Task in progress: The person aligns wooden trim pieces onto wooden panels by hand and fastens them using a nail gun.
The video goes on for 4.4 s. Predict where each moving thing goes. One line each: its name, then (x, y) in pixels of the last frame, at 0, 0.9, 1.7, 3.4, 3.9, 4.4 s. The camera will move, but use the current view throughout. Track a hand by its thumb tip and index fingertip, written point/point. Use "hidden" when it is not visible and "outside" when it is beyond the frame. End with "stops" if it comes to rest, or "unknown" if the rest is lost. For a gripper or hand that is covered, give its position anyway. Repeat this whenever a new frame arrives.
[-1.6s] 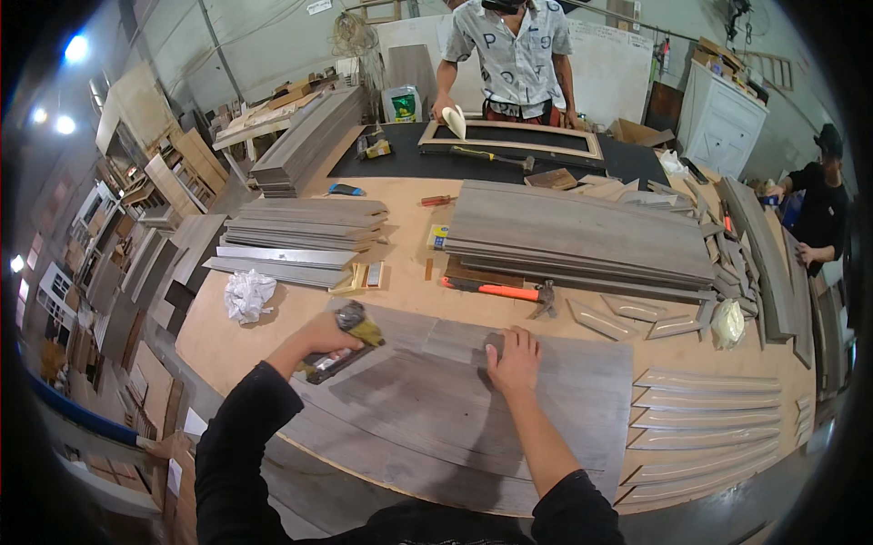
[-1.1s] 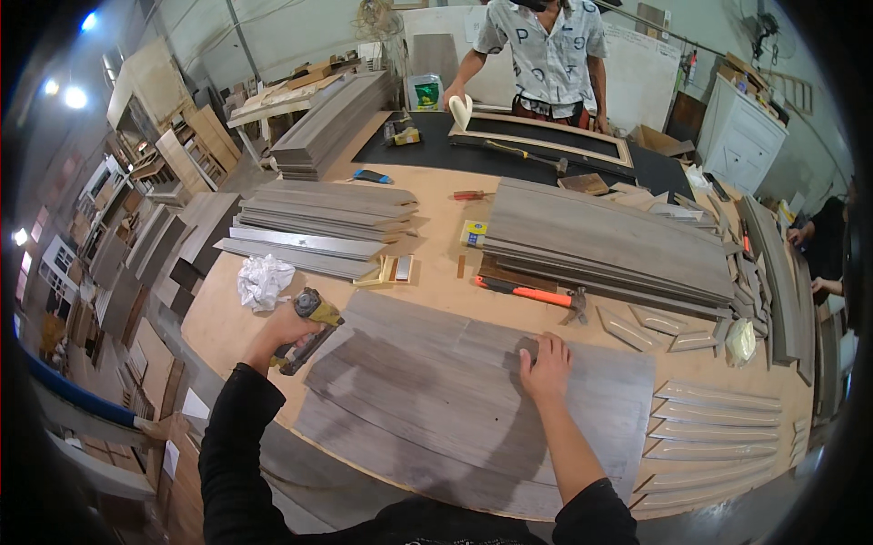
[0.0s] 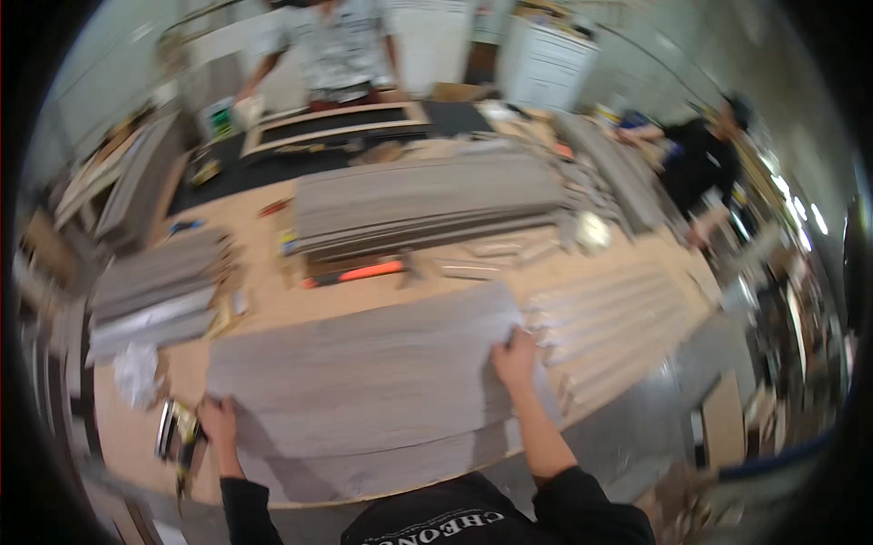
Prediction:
grey wooden panel: (366, 381) (399, 386) (418, 393) (378, 426) (387, 424) (386, 426)
left hand: (223, 397)/(207, 393) (203, 352)/(200, 348) (190, 406)/(190, 398) (168, 469)/(181, 468) unknown
right hand: (497, 347)/(514, 332) (570, 317)/(565, 318) (573, 309)/(540, 319) (567, 312)/(561, 316) (576, 319)/(571, 321) (574, 317)/(567, 321)

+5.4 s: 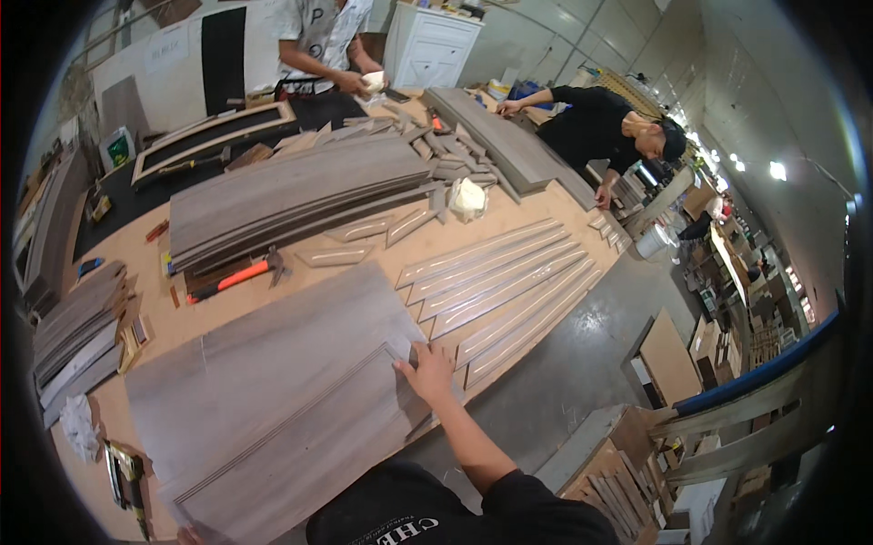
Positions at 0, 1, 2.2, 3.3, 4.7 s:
grey wooden panel: (307, 456) (297, 500) hidden hidden hidden
grey wooden panel: (293, 184) (293, 184) (293, 184) (293, 184) (290, 206)
left hand: (189, 526)/(183, 530) outside unknown
right hand: (398, 363)/(418, 343) (394, 328)/(402, 308) unknown

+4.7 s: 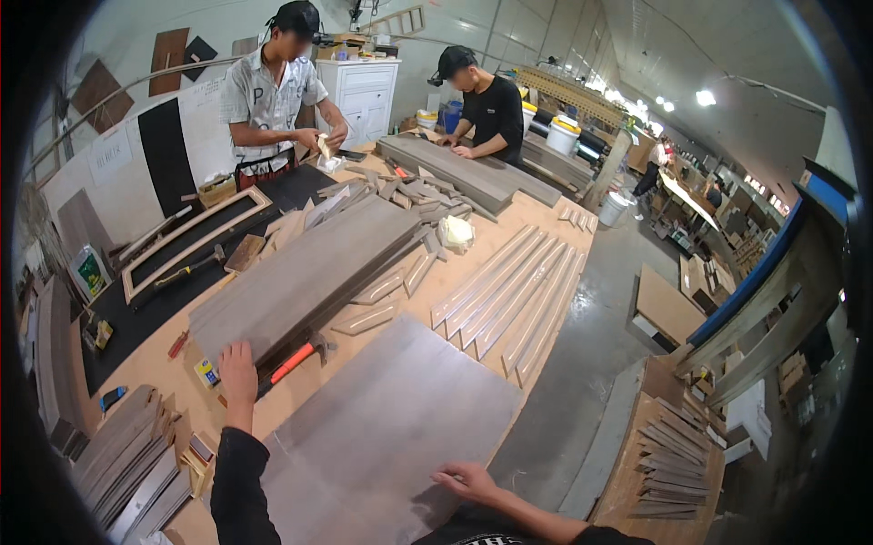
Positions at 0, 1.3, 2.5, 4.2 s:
grey wooden panel: (307, 279) (385, 467) (380, 441) (362, 480)
left hand: (252, 366)/(243, 342) outside/(307, 527) (487, 392)/(482, 370) (453, 446)/(425, 431)
right hand: (436, 474)/(435, 471) (469, 401)/(484, 375) (534, 327)/(555, 311) (566, 325)/(541, 322)

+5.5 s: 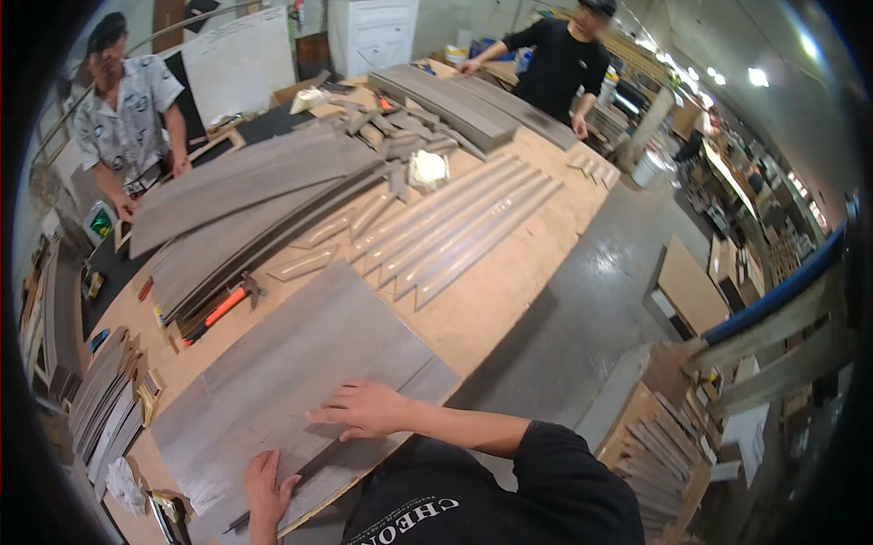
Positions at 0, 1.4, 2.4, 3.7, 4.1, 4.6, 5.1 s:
long mitred grey trim strip: (334, 447) (350, 433) (302, 472) (355, 423) stops
short mitred grey trim piece: (303, 266) (303, 266) (303, 266) (305, 271) (362, 301) (381, 319) (389, 360)
left hand: (300, 481)/(277, 453) (326, 475)/(310, 451) (340, 455)/(314, 433) (288, 290)/(286, 272) (358, 342)/(351, 309) (379, 340)/(387, 297) (360, 344)/(384, 326)
right hand: (347, 441)/(313, 414) (430, 366)/(426, 359) (462, 337)/(462, 330) (443, 352)/(439, 345) (372, 322)/(361, 281) (396, 331)/(395, 288) (434, 383)/(431, 364)

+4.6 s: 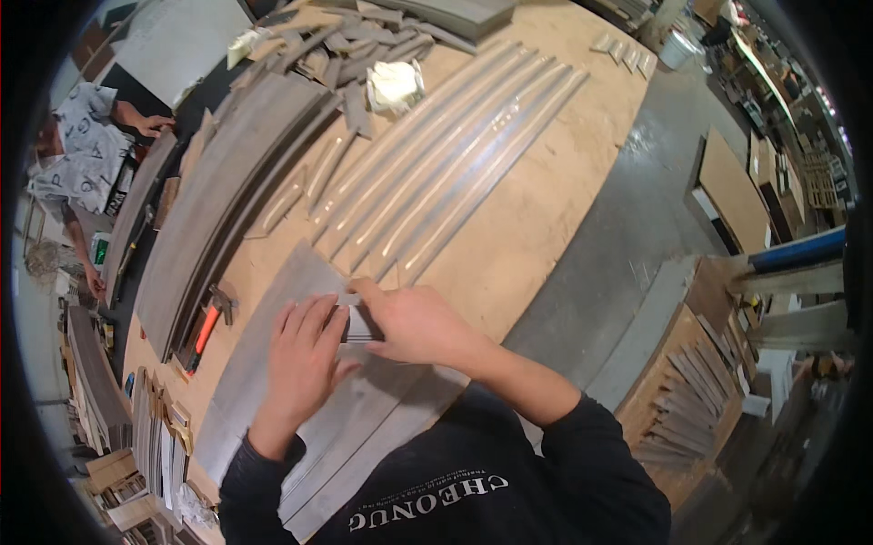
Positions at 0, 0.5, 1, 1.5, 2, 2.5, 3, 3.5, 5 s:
short mitred grey trim piece: (355, 322) (385, 347) (392, 345) (385, 343) (387, 336) (387, 337) (387, 337) (387, 337) (389, 300)
long mitred grey trim strip: (420, 136) (420, 136) (420, 136) (420, 136) (420, 136) (420, 136) (414, 145) (422, 170) (256, 403)
left hand: (352, 359)/(344, 311) (341, 347)/(364, 321) (358, 336)/(381, 321) (396, 413)/(379, 374) (399, 408)/(382, 374) (282, 227)/(268, 198) (335, 265)/(324, 255) (336, 313)/(325, 319) (256, 444)/(237, 421)
right hand: (371, 341)/(359, 285) (437, 376)/(432, 352) (432, 369)/(430, 357) (429, 365)/(431, 357) (432, 361)/(436, 356) (465, 329)/(463, 316) (442, 312)/(438, 297) (424, 199)/(388, 197) (389, 321)/(401, 294)

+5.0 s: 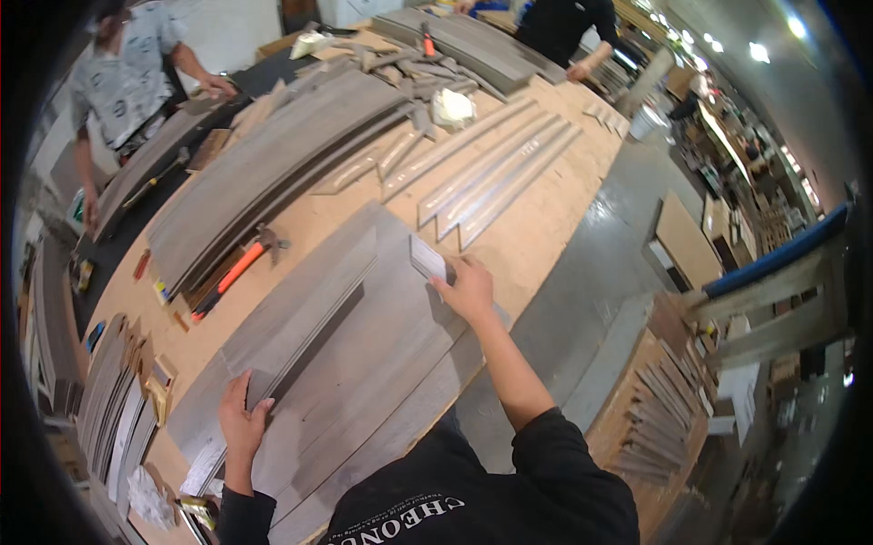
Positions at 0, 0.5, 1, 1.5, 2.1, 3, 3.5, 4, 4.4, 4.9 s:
short mitred grey trim piece: (434, 267) (433, 267) (433, 268) (437, 273) (441, 260) (425, 297) stops
long mitred grey trim strip: (280, 354) (307, 339) (320, 328) (303, 324) (312, 351) (312, 351) (299, 341) (300, 353) (301, 352) (313, 360)
short mitred grey trim piece: (348, 173) (348, 173) (348, 173) (348, 173) (351, 179) (278, 519) (223, 488) (222, 488) (222, 488) (254, 507)
left hand: (266, 407)/(249, 374) (289, 387)/(273, 354) (307, 373)/(294, 339) (311, 338)/(303, 310) (343, 208)/(327, 190) (307, 521)/(265, 510) (254, 490)/(236, 496) (253, 489)/(232, 494) (253, 489)/(231, 493) (275, 516)/(264, 511)
right hand: (439, 278)/(452, 257) (434, 283)/(446, 261) (434, 283)/(447, 262) (435, 278)/(447, 258) (423, 265)/(433, 230) (306, 503)/(264, 499) (255, 420)/(236, 396) (253, 424)/(239, 402) (252, 423)/(239, 402) (274, 437)/(254, 416)

